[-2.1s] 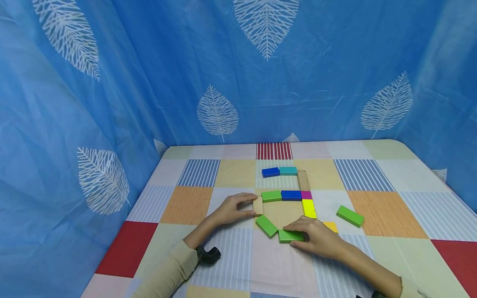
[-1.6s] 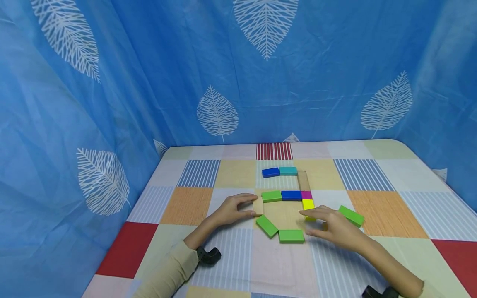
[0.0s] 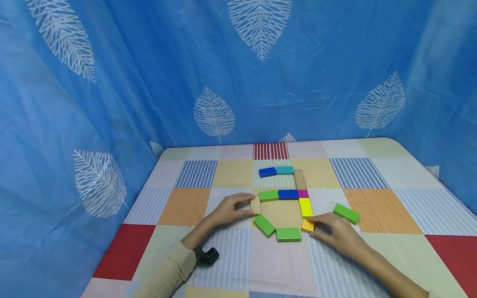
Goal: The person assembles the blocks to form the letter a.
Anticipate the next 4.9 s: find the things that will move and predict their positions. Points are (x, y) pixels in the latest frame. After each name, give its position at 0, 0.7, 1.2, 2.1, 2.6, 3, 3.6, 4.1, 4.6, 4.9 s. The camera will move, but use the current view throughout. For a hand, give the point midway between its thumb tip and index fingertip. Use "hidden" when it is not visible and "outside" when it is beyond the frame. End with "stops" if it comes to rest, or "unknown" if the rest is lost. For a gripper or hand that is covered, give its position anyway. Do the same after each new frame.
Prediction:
right hand: (311, 228) (311, 228) (311, 227) (310, 228) (296, 230) (287, 232) unknown

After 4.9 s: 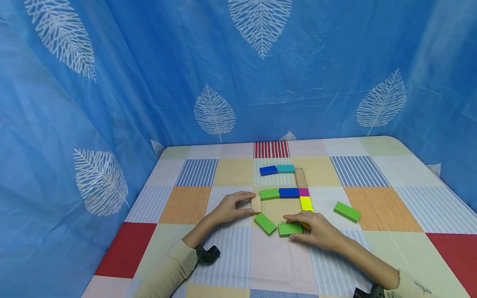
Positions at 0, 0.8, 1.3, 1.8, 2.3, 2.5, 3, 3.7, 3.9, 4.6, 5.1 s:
right hand: (288, 228) (268, 227) (269, 227) (270, 226) (269, 226) (270, 223) (297, 185) (334, 130) (340, 136) (384, 161) (371, 193)

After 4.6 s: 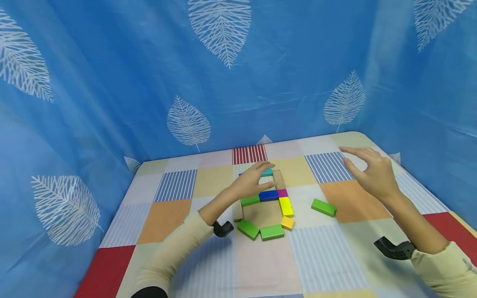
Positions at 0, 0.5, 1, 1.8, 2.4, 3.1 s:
green rectangular block: (323, 208) (323, 208) (324, 207) (324, 208) (306, 218) (305, 220)
left hand: (277, 175) (295, 193) (292, 202) unknown
right hand: (346, 154) (339, 186) (330, 202) (327, 210) (310, 218) (309, 221)

